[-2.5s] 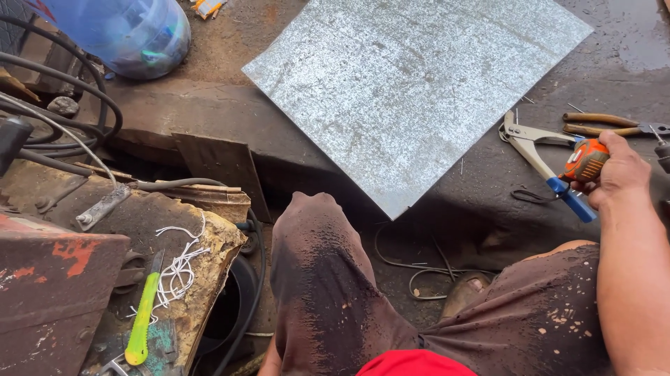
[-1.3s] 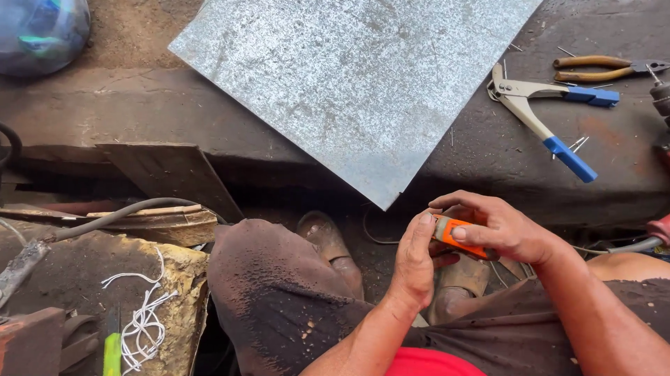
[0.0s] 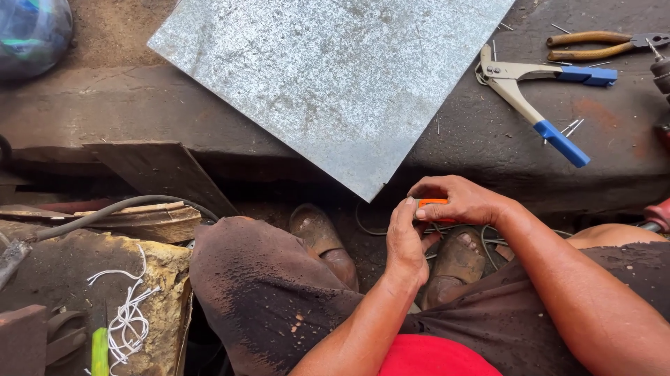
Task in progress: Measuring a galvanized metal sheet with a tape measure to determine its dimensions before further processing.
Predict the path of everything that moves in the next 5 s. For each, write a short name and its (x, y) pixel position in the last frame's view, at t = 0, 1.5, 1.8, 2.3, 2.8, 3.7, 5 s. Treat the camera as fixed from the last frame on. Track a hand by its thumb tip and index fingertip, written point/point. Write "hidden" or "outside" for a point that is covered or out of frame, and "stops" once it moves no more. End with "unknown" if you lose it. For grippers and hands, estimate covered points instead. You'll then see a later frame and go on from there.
orange tape measure: (438, 210) (423, 199) stops
left hand: (411, 197)/(415, 194) (403, 198)/(402, 199) (408, 200)/(401, 202) (408, 203)/(401, 208) (411, 203)/(400, 209) (406, 203)/(396, 209) (411, 204)/(400, 205)
right hand: (412, 215)/(406, 200) (417, 209)/(397, 195) (420, 213)/(397, 194) (418, 210)/(397, 198) (419, 209)/(397, 198) (414, 207)/(393, 192) (416, 207)/(394, 191)

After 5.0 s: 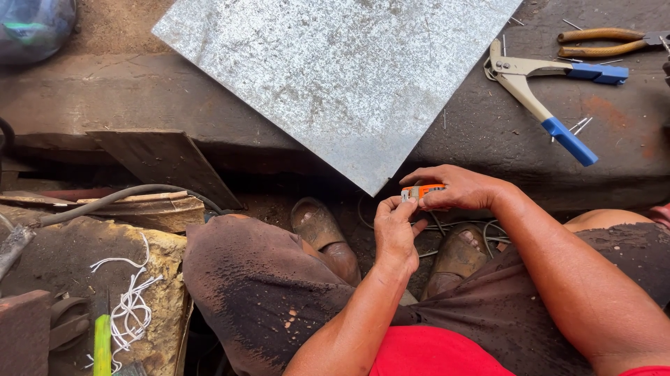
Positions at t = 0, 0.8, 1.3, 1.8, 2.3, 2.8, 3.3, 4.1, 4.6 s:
orange tape measure: (425, 194) (426, 193) (424, 193) (425, 195) (425, 193) (424, 193) (425, 194) (431, 193) (449, 185)
left hand: (416, 199)/(404, 200) (408, 192)/(401, 197) (415, 199)/(402, 199) (414, 198)/(402, 199) (411, 196)/(402, 198) (413, 196)/(403, 198) (412, 197)/(404, 198) (400, 193)/(390, 195) (325, 198)/(316, 188)
right hand: (421, 202)/(399, 186) (419, 196)/(401, 189) (421, 204)/(398, 191) (422, 206)/(396, 190) (418, 205)/(398, 191) (420, 207)/(396, 192) (418, 208)/(395, 193) (425, 206)/(398, 192) (447, 190)/(418, 180)

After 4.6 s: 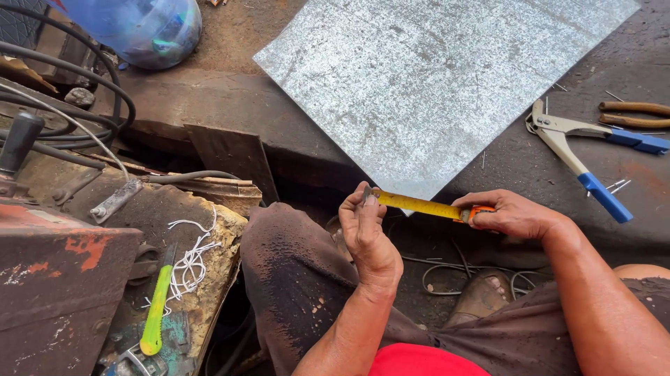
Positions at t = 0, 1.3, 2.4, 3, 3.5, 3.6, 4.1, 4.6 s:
orange tape measure: (481, 214) (566, 187) (549, 188) (541, 185) (539, 184) stops
left hand: (367, 203)/(361, 195) (454, 257)/(456, 253) (451, 254)/(455, 249) (449, 252)/(448, 248) (454, 257)/(455, 252) stops
right hand: (477, 222)/(451, 210) (554, 190)/(543, 180) (540, 192)/(526, 182) (531, 190)/(519, 180) stops

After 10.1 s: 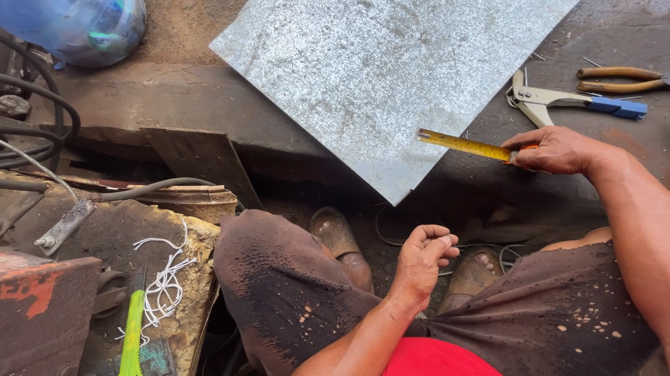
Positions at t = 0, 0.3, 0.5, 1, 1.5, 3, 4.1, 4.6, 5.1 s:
orange tape measure: (527, 154) (527, 153) (527, 153) (526, 153) (526, 152) (522, 175) (499, 163) (484, 189) (472, 204)
left hand: (449, 239)/(448, 234) (449, 238)/(447, 233) (447, 238)/(447, 233) (447, 239)/(447, 234) (446, 238)/(445, 233) (458, 285)/(458, 271) (465, 267)/(464, 253) (406, 201)/(393, 195) (420, 194)/(430, 186)
right hand: (517, 159)/(501, 154) (517, 159)/(501, 154) (517, 159)/(500, 155) (517, 159)/(500, 155) (518, 157)/(500, 153) (510, 185)/(497, 172) (492, 171)/(476, 162) (471, 199)/(457, 184) (458, 211)/(441, 199)

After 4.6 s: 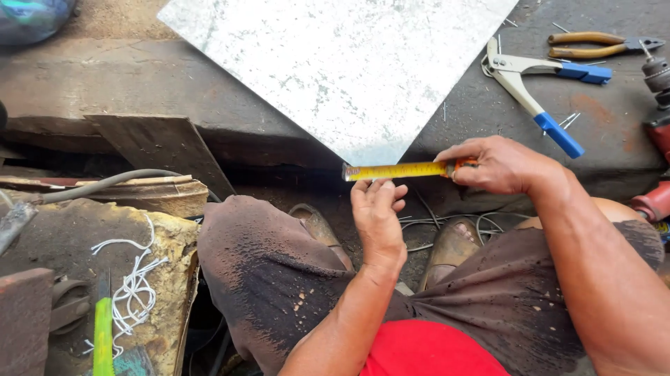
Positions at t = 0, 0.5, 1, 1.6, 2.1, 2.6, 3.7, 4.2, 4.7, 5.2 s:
orange tape measure: (465, 167) (454, 183) (434, 170) (431, 175) (426, 175) (423, 172) (427, 174) (430, 170) (458, 155) (506, 145)
left hand: (388, 185)/(374, 178) (402, 176)/(412, 167) (381, 171)/(398, 163) (379, 178)/(398, 171) (376, 178)/(395, 171) (375, 177)/(392, 169) (374, 176)/(394, 169) (366, 175)/(390, 166) (345, 156)/(372, 143) (271, 155)/(291, 130)
right hand: (453, 178)/(438, 164) (441, 191)/(422, 179) (424, 180)/(405, 167) (413, 184)/(400, 173) (410, 184)/(399, 173) (406, 182)/(394, 173) (413, 193)/(399, 171) (415, 187)/(398, 166) (450, 173)/(432, 145) (491, 164)/(479, 138)

